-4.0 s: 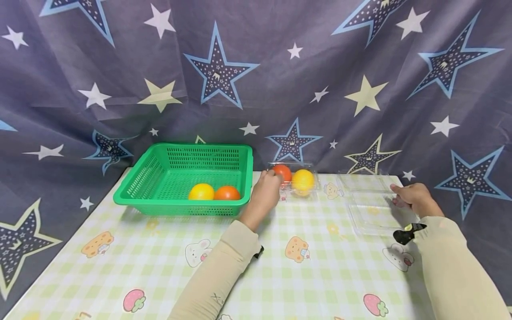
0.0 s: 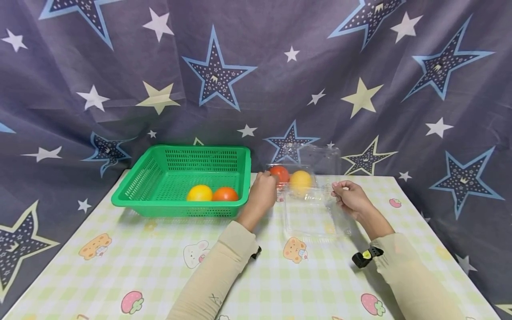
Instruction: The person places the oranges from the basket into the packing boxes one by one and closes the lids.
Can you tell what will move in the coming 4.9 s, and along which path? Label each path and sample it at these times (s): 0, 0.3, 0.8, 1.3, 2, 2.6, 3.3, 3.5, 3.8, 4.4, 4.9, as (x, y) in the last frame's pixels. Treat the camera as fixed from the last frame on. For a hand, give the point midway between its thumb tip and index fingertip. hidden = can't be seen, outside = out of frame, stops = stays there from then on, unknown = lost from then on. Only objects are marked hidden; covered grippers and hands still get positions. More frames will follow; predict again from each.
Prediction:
clear plastic clamshell box: (314, 196) (310, 196) (307, 197) (306, 198) (305, 198) stops
deep orange tangerine: (226, 196) (226, 196) (226, 196) (226, 196) (226, 196) (226, 196) (230, 194) (230, 193) (232, 191) (232, 189) (228, 182)
left hand: (267, 187) (266, 186) (265, 185) (263, 182) (242, 173) (230, 180) (222, 193) (224, 193) (228, 191) (229, 192) (226, 186)

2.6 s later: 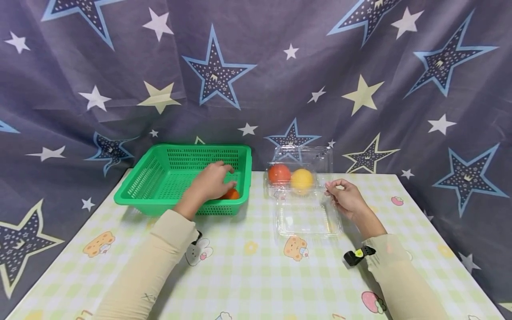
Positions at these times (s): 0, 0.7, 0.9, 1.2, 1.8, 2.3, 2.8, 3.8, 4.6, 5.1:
deep orange tangerine: (230, 195) (229, 193) (229, 191) (231, 189) (231, 188) (227, 181) (228, 173) (261, 173) (289, 198) (296, 207)
left hand: (230, 178) (223, 191) (225, 191) (229, 189) (229, 190) (226, 184) (228, 175) (262, 177) (290, 203) (297, 212)

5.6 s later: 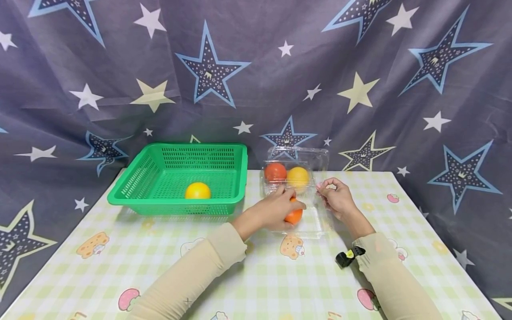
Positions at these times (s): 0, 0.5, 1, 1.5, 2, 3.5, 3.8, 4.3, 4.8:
deep orange tangerine: (293, 212) (293, 213) (298, 219) (309, 219) stops
yellow orange: (198, 193) (198, 193) (198, 193) (198, 193) (198, 193) (206, 189) (207, 190) (208, 189) (212, 180)
left hand: (292, 216) (295, 215) (294, 212) (275, 198) (246, 185) (208, 188) (205, 190) (206, 191) (212, 182)

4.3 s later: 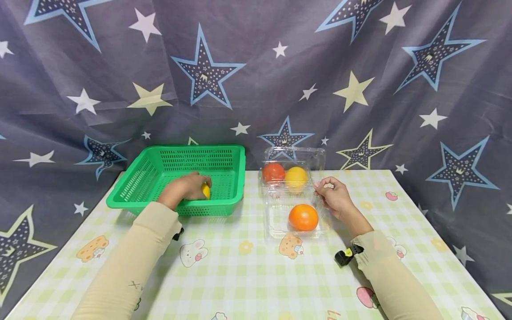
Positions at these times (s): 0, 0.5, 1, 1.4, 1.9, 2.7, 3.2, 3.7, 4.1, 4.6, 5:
yellow orange: (206, 190) (208, 181) (216, 176) (228, 175) (251, 180) (285, 204) (289, 211) (289, 212) (289, 212) (282, 212) (282, 212)
left hand: (205, 192) (210, 183) (219, 178) (230, 176) (254, 183) (287, 209) (289, 214) (288, 214) (289, 213) (287, 197) (278, 174)

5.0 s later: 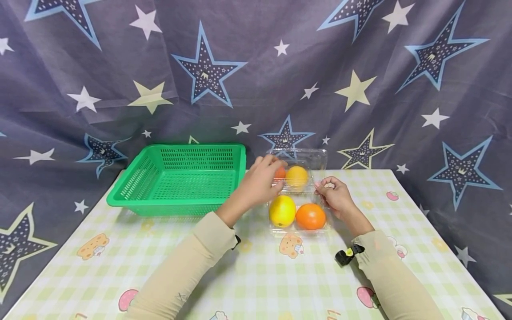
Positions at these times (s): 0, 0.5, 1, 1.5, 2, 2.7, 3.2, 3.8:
left hand: (279, 173) (266, 155) (263, 153) (263, 154) (263, 155) (264, 159) (265, 167) (265, 177)
right hand: (311, 185) (311, 185) (311, 185) (311, 185) (310, 186) (318, 165) (318, 167) (322, 173)

